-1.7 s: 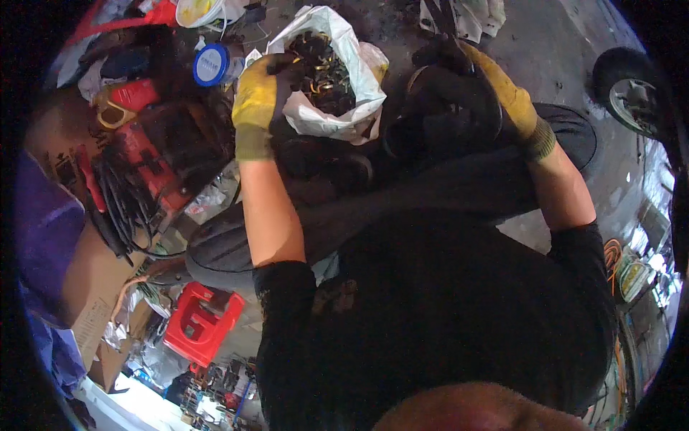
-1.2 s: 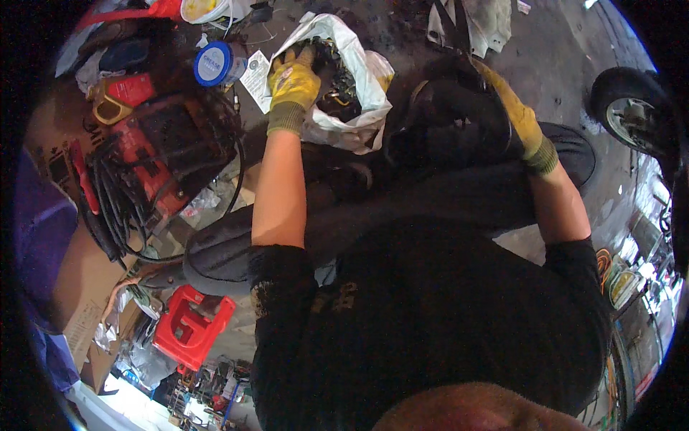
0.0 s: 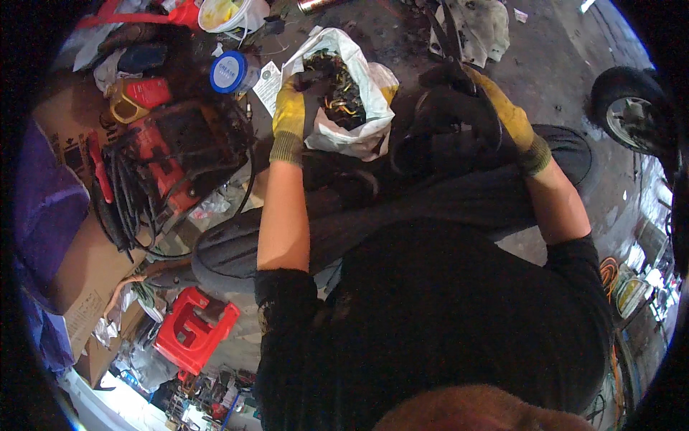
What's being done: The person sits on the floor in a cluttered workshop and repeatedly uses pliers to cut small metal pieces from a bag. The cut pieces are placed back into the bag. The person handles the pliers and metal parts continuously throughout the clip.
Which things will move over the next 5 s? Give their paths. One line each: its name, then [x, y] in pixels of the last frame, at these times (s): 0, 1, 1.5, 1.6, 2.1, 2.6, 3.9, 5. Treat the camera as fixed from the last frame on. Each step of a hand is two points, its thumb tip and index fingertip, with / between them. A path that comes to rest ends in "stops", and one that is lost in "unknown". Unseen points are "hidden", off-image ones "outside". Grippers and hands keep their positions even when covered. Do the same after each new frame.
large metal shears: [458, 61] [419, 101] [414, 110] [415, 110] [434, 94] [440, 84] [438, 80] [434, 95]
small metal pieces: [300, 84] hidden hidden hidden hidden [385, 110] [404, 57] [411, 72]
left hand: [323, 83]/[317, 77] [358, 108]/[368, 92] [383, 120]/[391, 100] [385, 122]/[391, 101] [390, 91]/[394, 70] [398, 72]/[404, 51] [418, 71]/[401, 50] [390, 80]/[409, 79]
right hand: [457, 117]/[451, 70] [436, 116]/[422, 90] [427, 122]/[410, 94] [429, 123]/[412, 95] [445, 118]/[441, 85] [441, 110]/[445, 78] [440, 107]/[441, 74] [442, 134]/[432, 83]

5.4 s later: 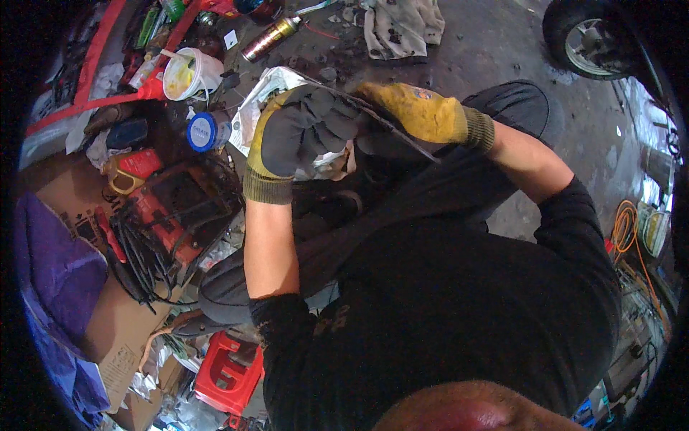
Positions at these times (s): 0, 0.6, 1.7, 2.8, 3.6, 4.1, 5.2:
large metal shears: [361, 105] [358, 101] [354, 106] [352, 108] [375, 84] [370, 101] [388, 58]
left hand: [307, 100]/[325, 94] [313, 102]/[331, 102] [316, 105]/[307, 95] [319, 108]/[321, 97] [295, 101]/[310, 82] [323, 78]/[312, 68] [318, 81]/[317, 51]
right hand: [375, 130]/[355, 92] [387, 135]/[364, 93] [370, 142]/[356, 111] [367, 155]/[352, 105] [381, 141]/[349, 112] [383, 154]/[349, 129] [387, 105]/[376, 54]

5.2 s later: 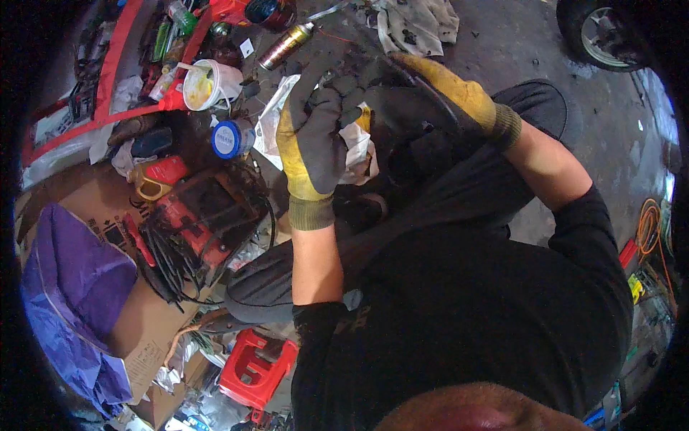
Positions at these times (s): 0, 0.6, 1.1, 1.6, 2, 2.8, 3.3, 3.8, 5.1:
large metal shears: [396, 67] [388, 51] [400, 53] [400, 59] [373, 102] [367, 108] [370, 113] [377, 124] [374, 126]
small metal pieces: [320, 84] hidden hidden hidden [311, 122] [325, 122] [335, 123] [338, 131] [342, 132]
left hand: [329, 94]/[326, 63] [393, 116]/[369, 71] [374, 97]/[364, 76] [289, 96]/[306, 76] [278, 118]/[292, 100] [310, 144]/[310, 109] [328, 145]/[326, 115] [322, 134]/[328, 115] [321, 139]/[326, 116]
right hand: [399, 114]/[384, 63] [388, 82]/[378, 40] [383, 75]/[382, 43] [409, 91]/[390, 44] [405, 102]/[372, 73] [402, 95]/[366, 77] [403, 101]/[367, 76] [414, 121]/[378, 102] [404, 118]/[375, 102]

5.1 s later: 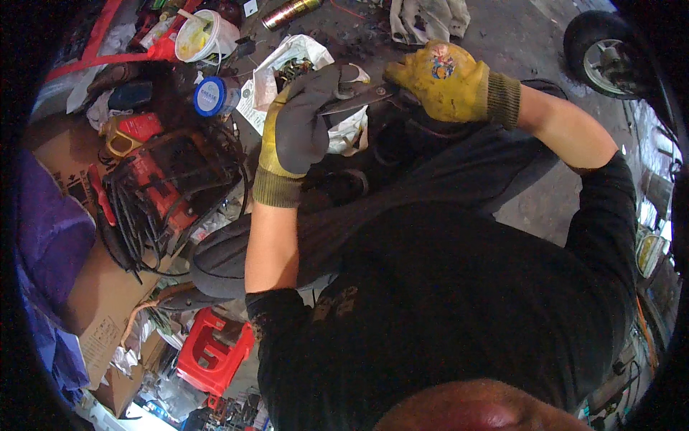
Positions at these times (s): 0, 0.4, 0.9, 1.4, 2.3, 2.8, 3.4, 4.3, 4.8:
large metal shears: [382, 92] [385, 100] [401, 85] [378, 103] [394, 109] [402, 112] [412, 117] [393, 113] [401, 116]
small metal pieces: [351, 89] [336, 83] [315, 76] hidden hidden hidden hidden hidden hidden
left hand: [328, 91]/[336, 71] [332, 103]/[338, 80] [310, 92]/[310, 55] [298, 76]/[310, 47] [329, 95]/[338, 65] [325, 101]/[354, 79] [339, 100]/[347, 77] [333, 84]/[312, 38] [317, 70]/[273, 39]
right hand: [415, 89]/[388, 68] [417, 96]/[388, 76] [447, 124]/[418, 96] [398, 120]/[390, 156] [413, 123]/[390, 162] [428, 131]/[400, 128] [445, 160]/[421, 156] [433, 158]/[400, 175] [445, 174]/[417, 117]

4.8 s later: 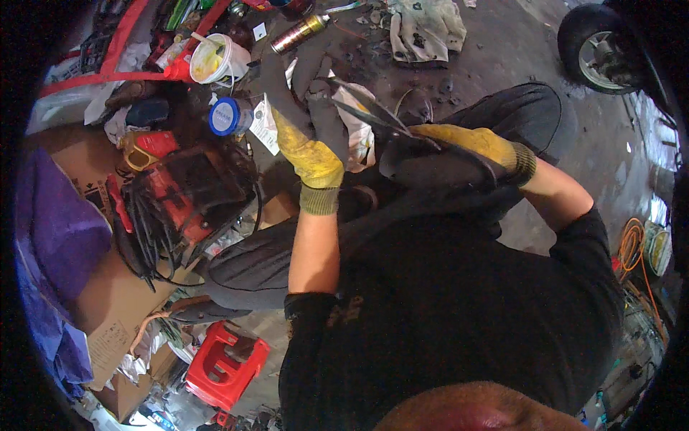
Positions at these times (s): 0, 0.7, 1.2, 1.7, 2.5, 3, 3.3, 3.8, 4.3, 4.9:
large metal shears: [401, 128] [387, 120] [388, 120] [391, 119] [403, 110] [401, 107] [405, 90] [399, 98] [407, 94] [431, 53]
left hand: [320, 88]/[281, 61] [342, 88]/[311, 55] [347, 86]/[302, 52] [349, 91]/[338, 54] [368, 101]/[366, 74] [369, 94]/[373, 73] [375, 87]/[382, 76] [372, 94]/[367, 74] [383, 79]/[376, 61] [296, 114]/[288, 114]
right hand: [445, 181]/[416, 128] [413, 184]/[394, 115] [398, 177]/[381, 118] [400, 153]/[389, 112] [413, 120]/[400, 90] [418, 124]/[401, 91] [411, 110]/[404, 75] [418, 107]/[404, 80] [422, 109]/[414, 83] [446, 83]/[433, 43]

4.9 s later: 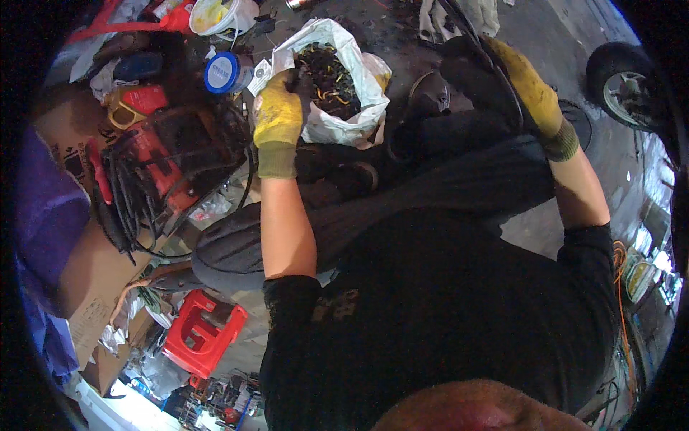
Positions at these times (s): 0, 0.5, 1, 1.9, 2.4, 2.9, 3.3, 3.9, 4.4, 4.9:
large metal shears: [477, 45] [478, 30] [477, 40] [464, 48] [453, 57] [411, 91] [413, 101] [416, 99] [418, 98] [424, 97]
left hand: [307, 79]/[296, 78] [285, 55]/[265, 45] [316, 87]/[320, 64] [327, 98]/[322, 80] [326, 88]/[324, 76] [348, 104]/[353, 88] [352, 118]/[360, 96] [381, 117]/[380, 100] [393, 106]/[389, 90] [388, 107]/[394, 91]
right hand: [484, 80]/[481, 36] [475, 77]/[471, 37] [481, 79]/[473, 41] [469, 75]/[463, 43] [466, 87]/[451, 52] [433, 101]/[413, 71] [438, 108]/[418, 85] [439, 108]/[419, 80] [448, 115]/[426, 83] [446, 103]/[431, 73]

